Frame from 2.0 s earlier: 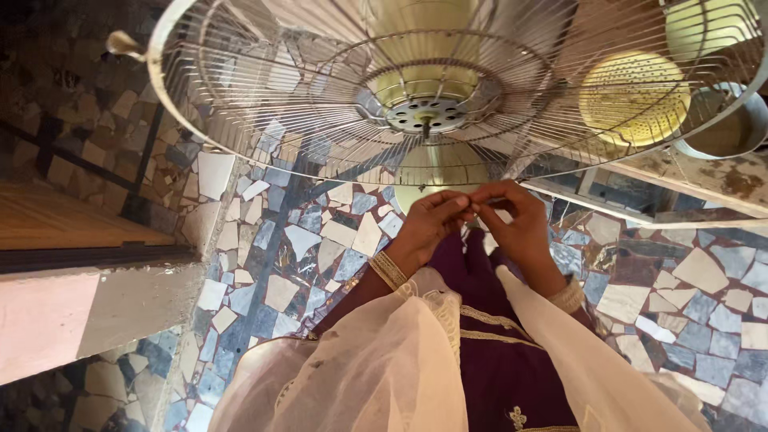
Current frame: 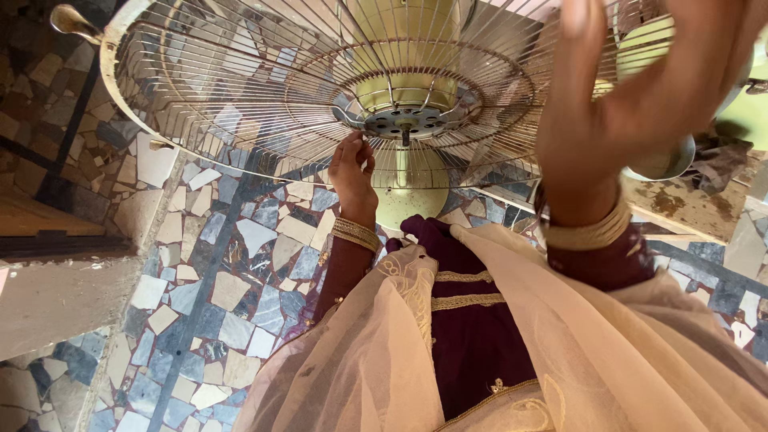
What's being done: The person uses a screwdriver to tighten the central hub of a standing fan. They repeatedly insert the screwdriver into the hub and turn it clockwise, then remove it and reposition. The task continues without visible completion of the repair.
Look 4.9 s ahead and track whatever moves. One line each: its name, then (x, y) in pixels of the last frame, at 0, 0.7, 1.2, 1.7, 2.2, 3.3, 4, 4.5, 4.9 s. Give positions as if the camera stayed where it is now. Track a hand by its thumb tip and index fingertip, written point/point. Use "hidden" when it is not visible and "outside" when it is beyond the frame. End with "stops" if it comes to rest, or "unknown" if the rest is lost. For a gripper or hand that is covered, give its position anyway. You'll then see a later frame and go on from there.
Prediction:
left hand: (356, 142)/(357, 134) (349, 117)/(355, 118) (344, 127)/(353, 127) (380, 128)/(379, 126) (379, 123)/(378, 122) (373, 116)/(369, 117) (394, 125)/(385, 123) (399, 138)/(395, 134) (401, 140)/(396, 134)
right hand: (525, 53)/(526, 55) (422, 137)/(413, 134) (424, 134)/(422, 129) (427, 133)/(418, 135) (421, 135)/(406, 138) (411, 136)/(398, 142) (403, 142)/(392, 143) (410, 140)/(407, 140) (412, 141)/(417, 138)

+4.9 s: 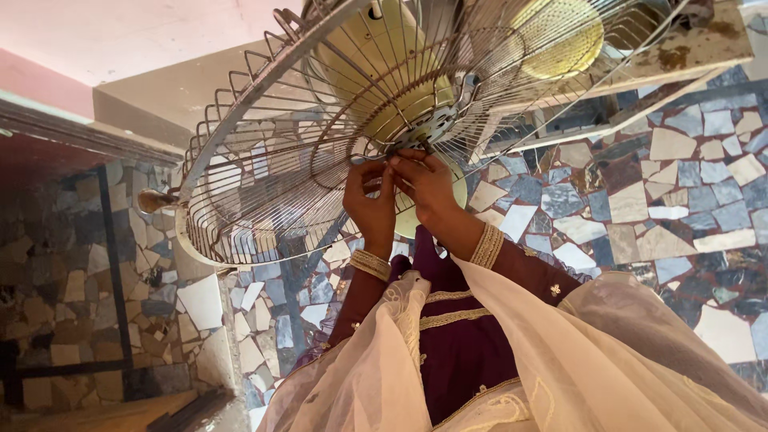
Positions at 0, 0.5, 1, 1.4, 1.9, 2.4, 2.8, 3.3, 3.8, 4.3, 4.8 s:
right hand: (399, 162)/(403, 156) (404, 153)/(405, 151) (411, 150)/(405, 155) (410, 153)/(405, 159) (406, 157)/(410, 152) (407, 160)/(410, 156) (409, 153)/(411, 153) stops

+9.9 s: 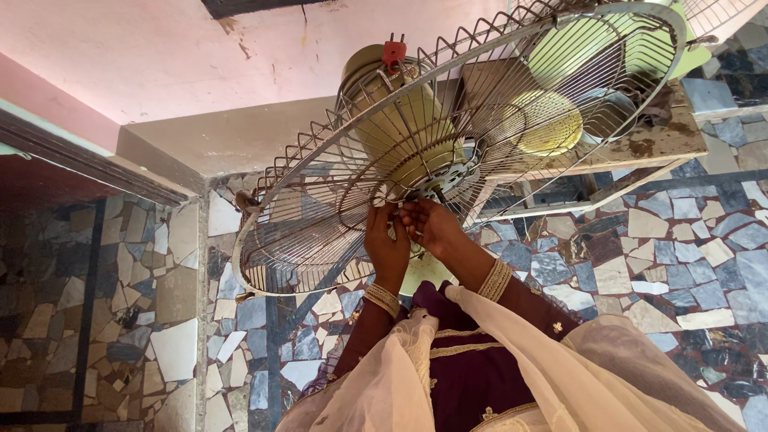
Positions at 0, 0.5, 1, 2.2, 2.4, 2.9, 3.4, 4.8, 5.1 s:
black-handled screwdriver: hidden hidden hidden (522, 116) (522, 116) (522, 116) (510, 129) (758, 151) (593, 265)
left hand: (397, 217)/(395, 204) (398, 217)/(396, 205) (422, 243)/(422, 236) (583, 188)/(576, 177) (573, 184)/(566, 180) (514, 177)/(502, 178) (509, 172)/(499, 179) outside (644, 277)/(604, 259)
right hand: (418, 199)/(408, 206) (412, 199)/(410, 207) (454, 228)/(447, 233) (656, 113)/(654, 110) (627, 94)/(626, 91) (519, 96)/(518, 90) (498, 145)/(493, 147) (742, 222)/(757, 188) (612, 296)/(597, 268)

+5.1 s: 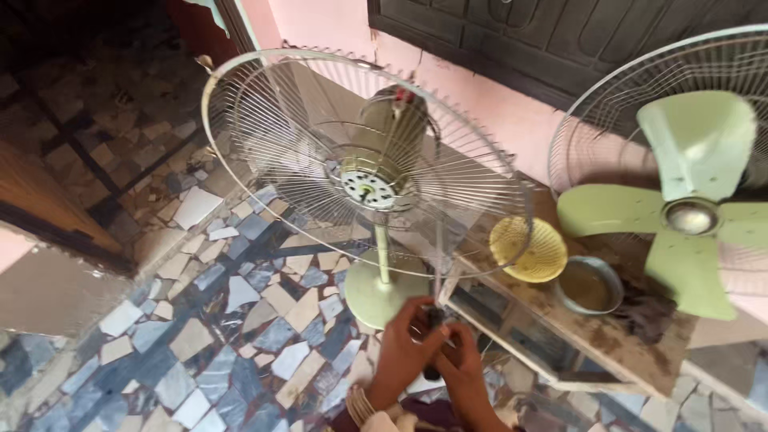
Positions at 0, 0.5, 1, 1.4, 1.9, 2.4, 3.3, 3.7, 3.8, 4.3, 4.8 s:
black-handled screwdriver: (437, 310) (358, 241) (351, 230) (347, 226) (346, 223) (348, 237) (347, 226) (342, 237) stops
left hand: (446, 326)/(435, 297) (357, 249)/(356, 236) (345, 245)/(348, 238) (341, 243)/(342, 235) (340, 242)/(340, 233) (338, 239)/(356, 259) (345, 243)/(342, 256) (334, 241)/(344, 262) (333, 241)/(344, 263) (332, 240)/(341, 261) (331, 242)/(335, 260)
right hand: (435, 348)/(446, 326) (361, 275)/(364, 271) (367, 212)/(368, 210) (355, 208)/(360, 205) (356, 208)/(360, 204) (357, 208)/(361, 205) (353, 205)/(356, 205) stops

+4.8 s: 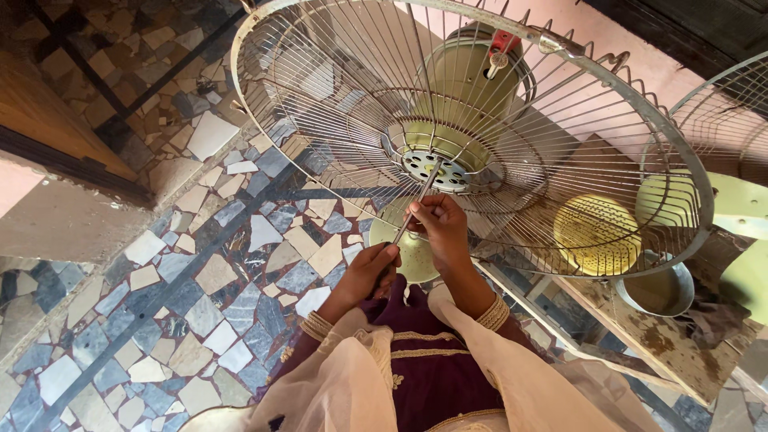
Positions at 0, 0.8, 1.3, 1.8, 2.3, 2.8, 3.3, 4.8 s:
black-handled screwdriver: (400, 235) (399, 238) (397, 235) (394, 237) (397, 232) (399, 234) (400, 233) (379, 225)
left hand: (393, 247)/(396, 267) (390, 249)/(400, 267) (384, 250)/(401, 264) (382, 248)/(396, 268) (383, 247)/(393, 270) (390, 249)/(390, 273) (391, 249)/(394, 270) (371, 244)/(363, 256)
right hand: (415, 205)/(419, 205) (413, 206)/(419, 206) (412, 205)/(416, 206) (450, 184)/(444, 177) (438, 181)/(424, 185) (432, 180)/(420, 189) (433, 178)/(419, 186) (400, 200)/(392, 198)

